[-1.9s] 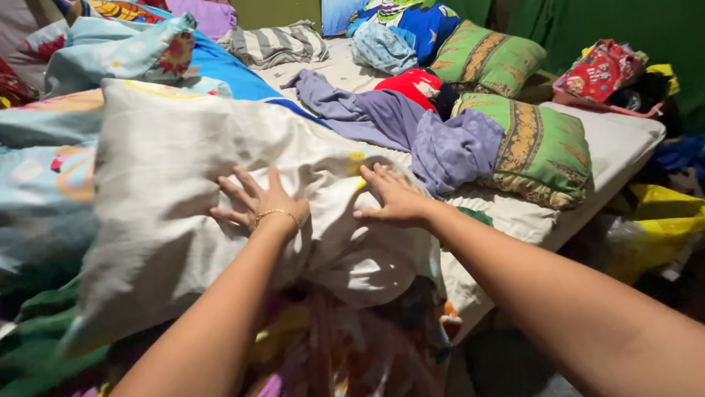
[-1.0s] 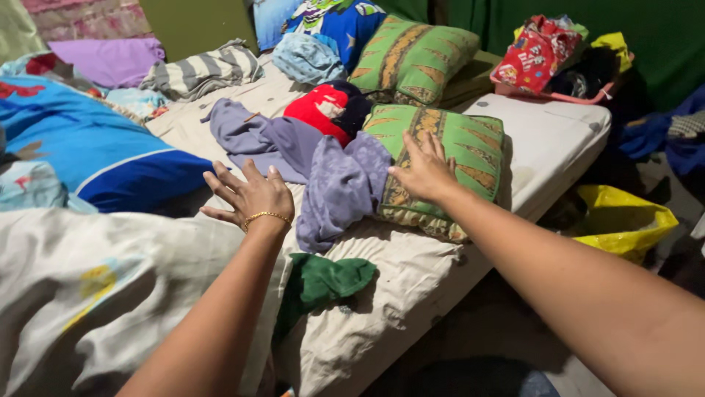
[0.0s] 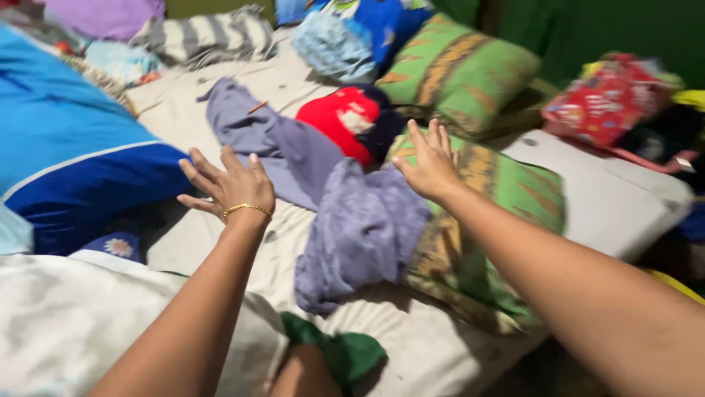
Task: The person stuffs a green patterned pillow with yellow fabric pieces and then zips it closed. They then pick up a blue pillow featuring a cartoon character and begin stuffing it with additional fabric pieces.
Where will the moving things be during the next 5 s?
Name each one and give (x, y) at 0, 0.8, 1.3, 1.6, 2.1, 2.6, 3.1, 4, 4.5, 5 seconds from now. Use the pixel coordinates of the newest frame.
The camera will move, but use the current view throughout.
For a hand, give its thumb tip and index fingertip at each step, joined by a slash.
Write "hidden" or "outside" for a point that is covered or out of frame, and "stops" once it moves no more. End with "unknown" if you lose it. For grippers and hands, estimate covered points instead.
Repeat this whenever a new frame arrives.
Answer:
left hand: (257, 160)/(228, 151) (230, 121)/(205, 106) (183, 129)/(157, 115) (151, 117)/(120, 103) (171, 91)/(141, 78) (158, 70)/(128, 61) (170, 41)/(146, 30) (239, 21)/(228, 8) (288, 17)/(280, 3) (353, 35)/(347, 21)
right hand: (394, 162)/(412, 120) (339, 109)/(352, 74) (306, 96)/(317, 64) (276, 87)/(284, 55) (263, 64)/(269, 37) (248, 48)/(252, 22) (252, 32)/(259, 7) (312, 28)/(333, 6) (363, 33)/(389, 13) (409, 63)/(435, 44)

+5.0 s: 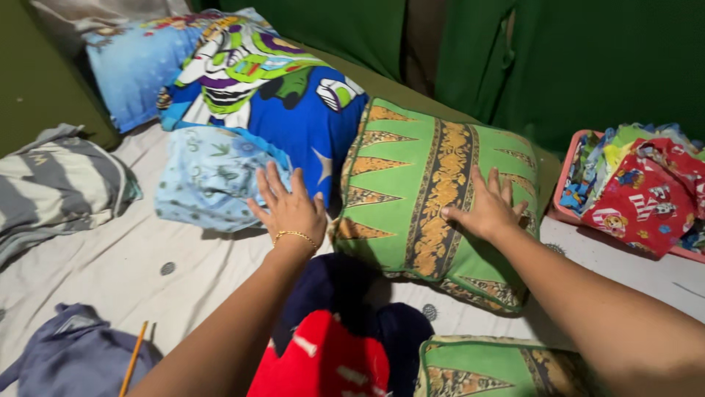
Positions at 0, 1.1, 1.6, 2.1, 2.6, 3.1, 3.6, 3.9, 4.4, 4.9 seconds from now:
green patterned pillow with yellow filling: (438, 198) (438, 198) (438, 198) (438, 198) (438, 198) (398, 207) (443, 157) (469, 127) (459, 163) (452, 172)
left hand: (319, 199)/(296, 171) (391, 216)/(388, 188) (372, 210)/(378, 193) (343, 181)/(343, 169) (332, 177)/(330, 169) (357, 150)/(351, 123) (417, 87)/(419, 70) (445, 62)/(447, 46) (408, 144)/(408, 135) (374, 118)/(359, 98)
right hand: (442, 215)/(476, 166) (455, 212)/(463, 196) (450, 191)/(454, 190) (418, 169)/(424, 166) (402, 169)/(409, 167) (433, 136)/(437, 136) (499, 89)/(504, 88) (527, 64)/(530, 66) (482, 153)/(492, 138) (445, 137)/(477, 110)

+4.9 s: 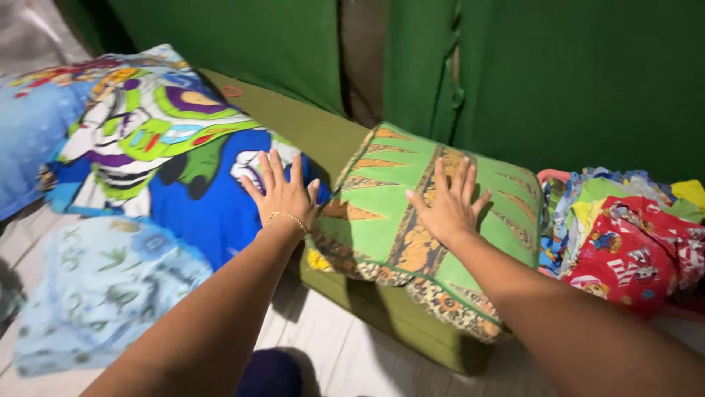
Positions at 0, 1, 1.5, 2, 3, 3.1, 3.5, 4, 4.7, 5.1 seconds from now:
left hand: (316, 181)/(295, 155) (138, 280)/(107, 231) (269, 356)/(259, 294) outside/(347, 388) outside outside outside outside outside outside
right hand: (408, 195)/(442, 158) (305, 293)/(372, 236) outside outside outside outside outside outside outside outside

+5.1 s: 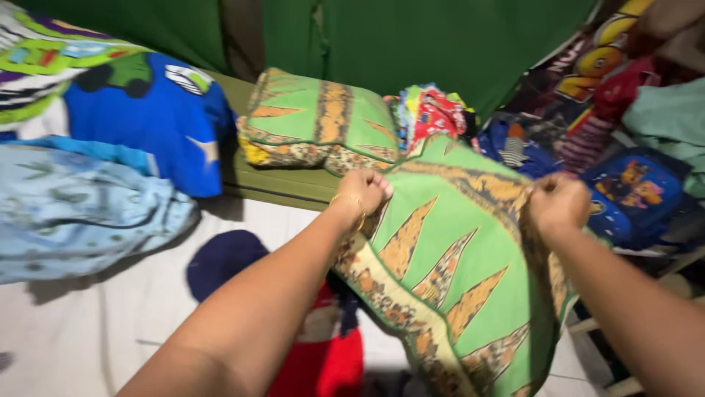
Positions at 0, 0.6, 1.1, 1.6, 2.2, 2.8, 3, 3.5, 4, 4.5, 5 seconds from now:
green patterned pillow with cream floral sides: (457, 265) (386, 199) (341, 130) (337, 120) (334, 122) (343, 108) (346, 106) (341, 104) (332, 103) stops
left hand: (388, 188)/(385, 190) (315, 128)/(312, 128) (272, 60)/(268, 60) (275, 73)/(272, 78) (256, 110)/(240, 111) (275, 106)/(256, 98) (253, 108)/(235, 108) (229, 148)/(216, 127) (228, 178)/(226, 154) (232, 179)/(229, 163) (267, 168)/(261, 160)
right hand: (531, 186)/(537, 187) (444, 105)/(450, 103) (377, 46)/(381, 42) (349, 58)/(347, 58) (307, 110)/(316, 75) (320, 106)/(315, 72) (327, 108)/(325, 77) (315, 104)/(314, 79) (277, 163)/(255, 155) (279, 152)/(280, 147) (290, 156)/(287, 150)

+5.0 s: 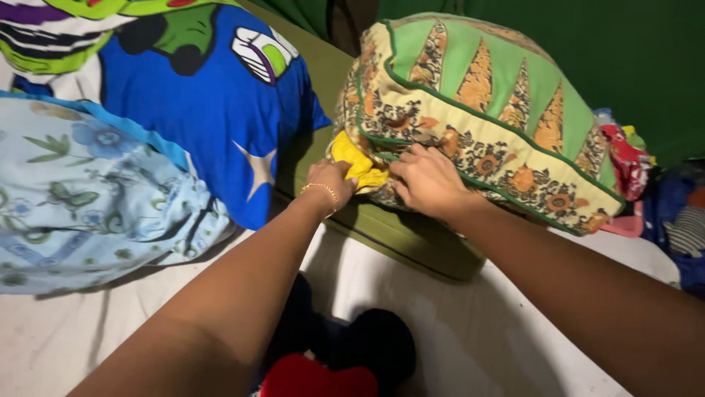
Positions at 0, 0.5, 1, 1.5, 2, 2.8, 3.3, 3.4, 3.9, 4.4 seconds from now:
green patterned pillow with yellow filling: (402, 193) (402, 193) (402, 193) (402, 193) (402, 193) (402, 193) (418, 182) (418, 182) (418, 182) (413, 187)
green patterned pillow with cream floral sides: (485, 116) (485, 116) (485, 116) (485, 116) (512, 113) (495, 117) stops
left hand: (356, 180)/(351, 165) (339, 175)/(337, 170) (326, 161)/(325, 161) (349, 180)/(351, 158) (359, 179)/(358, 164) (386, 175)/(387, 161) (349, 185)/(343, 176) (346, 185)/(342, 174) (331, 175)/(330, 171) (356, 158)/(352, 153)
right hand: (397, 185)/(393, 173) (402, 185)/(395, 169) (403, 182)/(395, 171) (398, 173)/(380, 138) (423, 146)/(430, 109) (394, 144)/(401, 145) (401, 136)/(410, 139) (401, 137)/(410, 140) (400, 144)/(413, 145) (374, 152)/(384, 147)

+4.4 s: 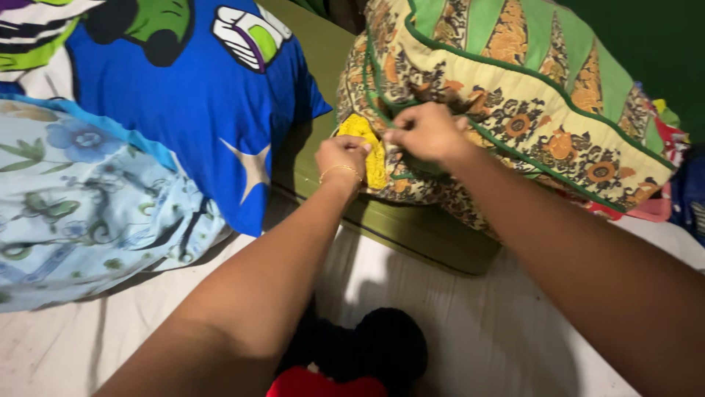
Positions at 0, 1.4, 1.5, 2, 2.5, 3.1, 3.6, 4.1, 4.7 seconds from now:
green patterned pillow with yellow filling: (430, 176) (430, 144) (425, 149) (432, 180) (464, 182) (466, 177) (480, 168) (476, 177) (525, 206)
yellow fabric stuffing: (365, 149) (359, 180) (359, 180) (359, 180) (359, 180) (359, 180) (359, 180) (359, 180) hidden
left hand: (364, 146)/(360, 141) (333, 126)/(332, 118) (324, 129)/(327, 122) (334, 221)/(336, 197) (380, 169)/(362, 176) (372, 156)/(323, 153) (400, 183)/(408, 150) (392, 156)/(399, 149) (434, 89)/(398, 46)
right hand: (385, 138)/(396, 133) (376, 168)/(358, 141) (376, 170)/(356, 141) (380, 174)/(368, 143) (459, 208)/(456, 168) (482, 207)/(493, 193) (471, 210)/(492, 181) (495, 224)/(494, 180) (544, 166)/(584, 120)

